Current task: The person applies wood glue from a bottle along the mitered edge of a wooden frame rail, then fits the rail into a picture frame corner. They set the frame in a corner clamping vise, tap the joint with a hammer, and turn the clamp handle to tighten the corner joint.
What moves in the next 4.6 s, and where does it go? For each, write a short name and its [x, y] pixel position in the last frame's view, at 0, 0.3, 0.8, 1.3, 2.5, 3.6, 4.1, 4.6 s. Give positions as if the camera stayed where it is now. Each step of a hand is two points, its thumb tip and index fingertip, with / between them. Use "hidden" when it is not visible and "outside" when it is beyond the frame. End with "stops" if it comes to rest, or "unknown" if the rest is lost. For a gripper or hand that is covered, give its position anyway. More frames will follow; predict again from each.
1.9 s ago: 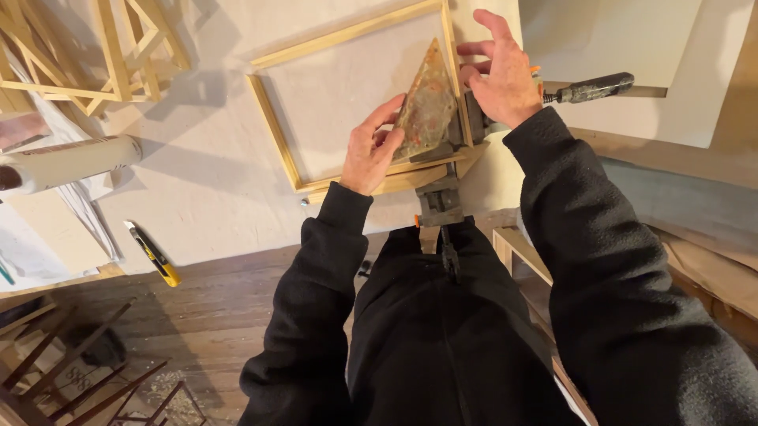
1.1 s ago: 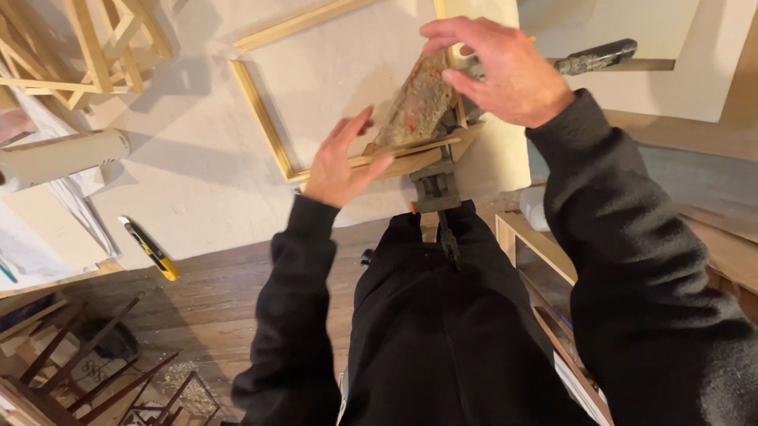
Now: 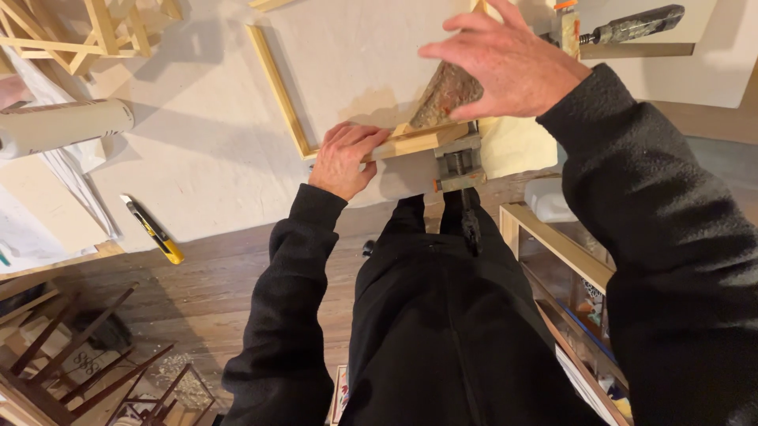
paint-stained triangular plate: [448, 92] [444, 101] [457, 80] [455, 71] [459, 66] [456, 66] [459, 63] [461, 55]
short mitered wood strip: [420, 140] [421, 141] [435, 131] [444, 122] [460, 122] [458, 120] [463, 118] [463, 109]
left hand: [367, 165]/[386, 133] [369, 166]/[384, 134] [374, 158]/[385, 138] [404, 156]/[427, 135] [439, 147]/[451, 121] [445, 143]/[452, 120] [446, 144]/[452, 118] [448, 140]/[454, 113]
right hand: [451, 116]/[428, 48] [456, 121]/[425, 68] [492, 65]/[476, 31] [474, 135]/[478, 109] [464, 238]/[487, 212] [478, 225]/[460, 226] [475, 227]/[467, 223] [481, 223]/[470, 220]

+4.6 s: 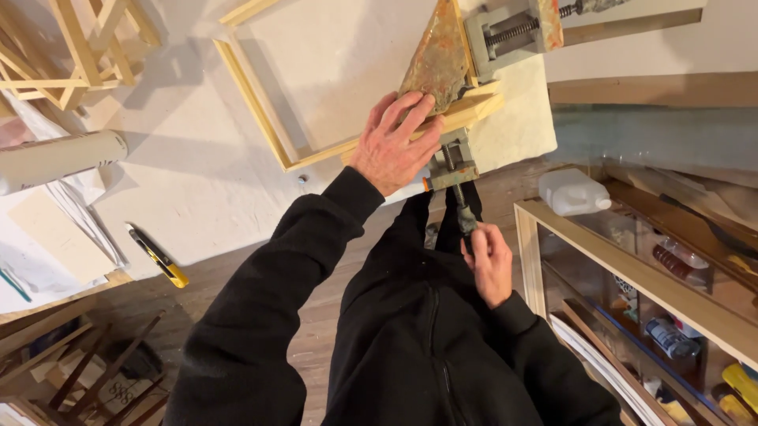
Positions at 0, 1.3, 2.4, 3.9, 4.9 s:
paint-stained triangular plate: [438, 64] [430, 71] [432, 64] [424, 69] [420, 66]
short mitered wood strip: [445, 118] [376, 155] [378, 149] [378, 155] [377, 155]
gray screw clamp with black handle: [452, 166] [439, 199] stops
gray screw clamp with black handle: [519, 31] [519, 31] [513, 55] [504, 52] [504, 52]
left hand: [435, 150]/[438, 123] [459, 159]/[459, 107] [460, 147]/[460, 108] [459, 151]/[458, 112] [457, 150]/[456, 105]
right hand: [479, 233]/[469, 230] outside [613, 48]/[605, 14] outside outside

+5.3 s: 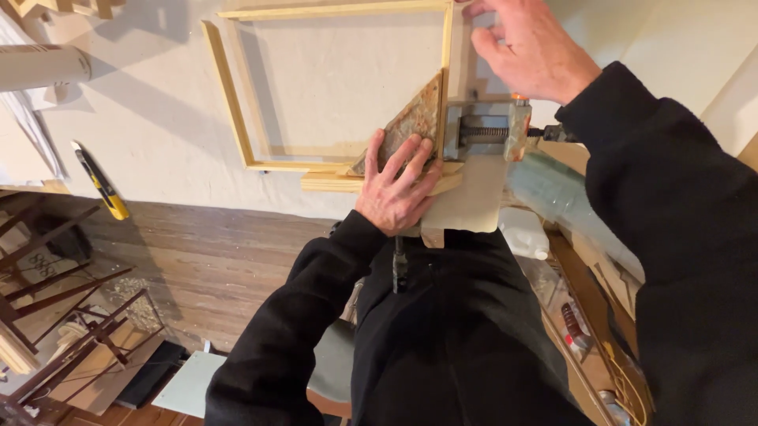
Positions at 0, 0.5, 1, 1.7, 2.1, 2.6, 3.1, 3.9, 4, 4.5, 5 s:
light wooden picture frame: [338, 88] [333, 92] [329, 84] [327, 95] [329, 92] [328, 92] [329, 96] [330, 97] [334, 97] [321, 112] [319, 124]
short mitered wood strip: [355, 183] [353, 185] [352, 179] [350, 188] [351, 187] [350, 187] [350, 188] [344, 189] [331, 188] [428, 181] [429, 183]
gray screw clamp with black handle: [400, 237] [400, 237] [400, 237] [400, 237] [400, 237] [400, 237] [400, 237] [400, 237] [400, 237] [406, 216] [383, 231]
gray screw clamp with black handle: [493, 130] [490, 131] [493, 124] [484, 132] [491, 132] [489, 130] [487, 131] [484, 124] [437, 138] stops
right hand: [477, 32]/[460, 1] [584, 146]/[592, 126] [592, 116]/[589, 119] [570, 134]/[575, 115] [577, 140]/[566, 126] [573, 139]/[564, 122] [539, 142]/[565, 124] [549, 140]/[572, 133] [555, 169]/[578, 154] [412, 257]/[400, 263] [380, 230]/[439, 207]

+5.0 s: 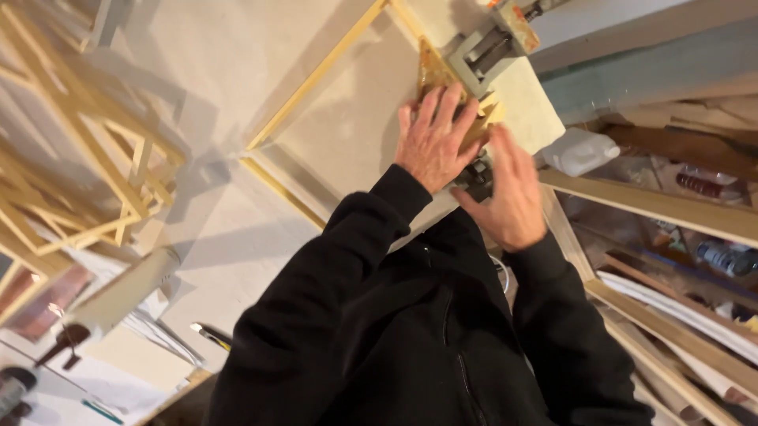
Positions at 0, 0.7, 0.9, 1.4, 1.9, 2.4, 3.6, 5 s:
paint-stained triangular plate: [434, 76] [436, 128] stops
light wooden picture frame: [361, 133] [377, 134] [378, 128] [386, 133] [371, 138] [405, 126] [363, 130] [401, 119]
short mitered wood strip: [486, 118] [451, 184] [449, 184] [456, 178] [462, 181] [452, 188] [411, 196] [423, 189]
left hand: [484, 143]/[473, 104] [391, 209]/[397, 191] [387, 207]/[393, 190] [385, 204]/[389, 185] [389, 204]/[390, 184] [390, 209]/[388, 189] [382, 212]/[382, 192] [395, 202]/[397, 184]
right hand: [466, 193]/[509, 133] [463, 208]/[490, 155] [460, 207]/[485, 160] [460, 206]/[486, 159] [486, 182]/[507, 157] [507, 147]/[516, 145] [562, 164]/[569, 171] [506, 138]/[516, 134]

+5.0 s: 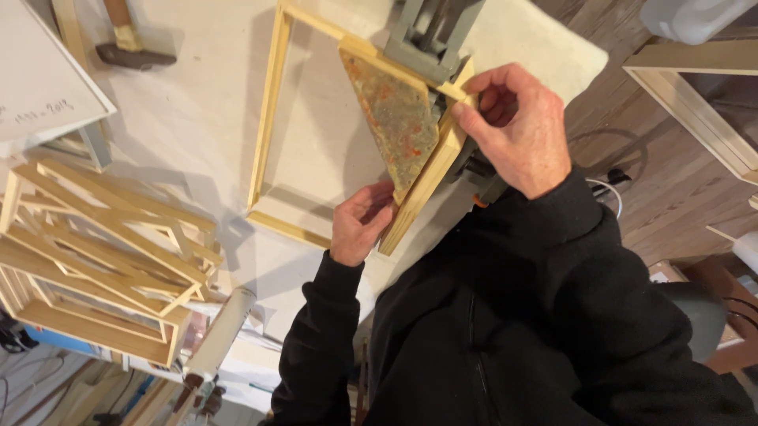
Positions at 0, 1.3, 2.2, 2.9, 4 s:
gray screw clamp with black handle: [476, 175] [489, 170] [483, 169] [483, 153] [486, 160]
right hand: [460, 106]/[475, 90] [564, 220]/[572, 191] [577, 193]/[563, 221] [493, 65]/[508, 47] [634, 158]/[621, 180]

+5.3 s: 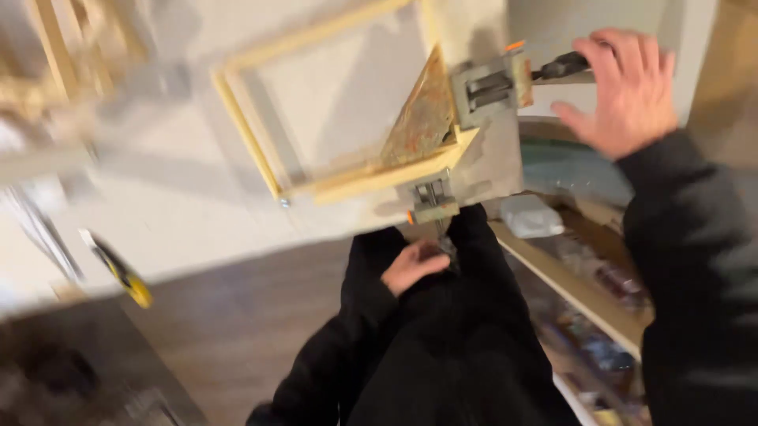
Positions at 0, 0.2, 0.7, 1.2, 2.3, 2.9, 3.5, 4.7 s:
gray screw clamp with black handle: [431, 201] [421, 191] [457, 166] [457, 175] [404, 201] stops
gray screw clamp with black handle: [495, 85] [486, 67] [524, 37] [522, 46] stops
small metal piece with nails: [284, 202] [284, 202] [284, 202] [284, 202] [287, 205] [323, 300] [338, 310] [301, 222]
left hand: [445, 261]/[446, 255] [463, 232]/[461, 244] [479, 206]/[477, 214] [487, 203]/[477, 218] [308, 188]/[303, 179] [359, 274]/[356, 260] [367, 284]/[372, 274] [330, 202]/[324, 193]
right hand: [566, 113]/[587, 64] [538, 73]/[570, 49] [572, 49]/[587, 33] [531, 149]/[512, 115] [509, 230]/[514, 232] [365, 278]/[342, 272] [376, 286]/[362, 279] [444, 208]/[439, 208]

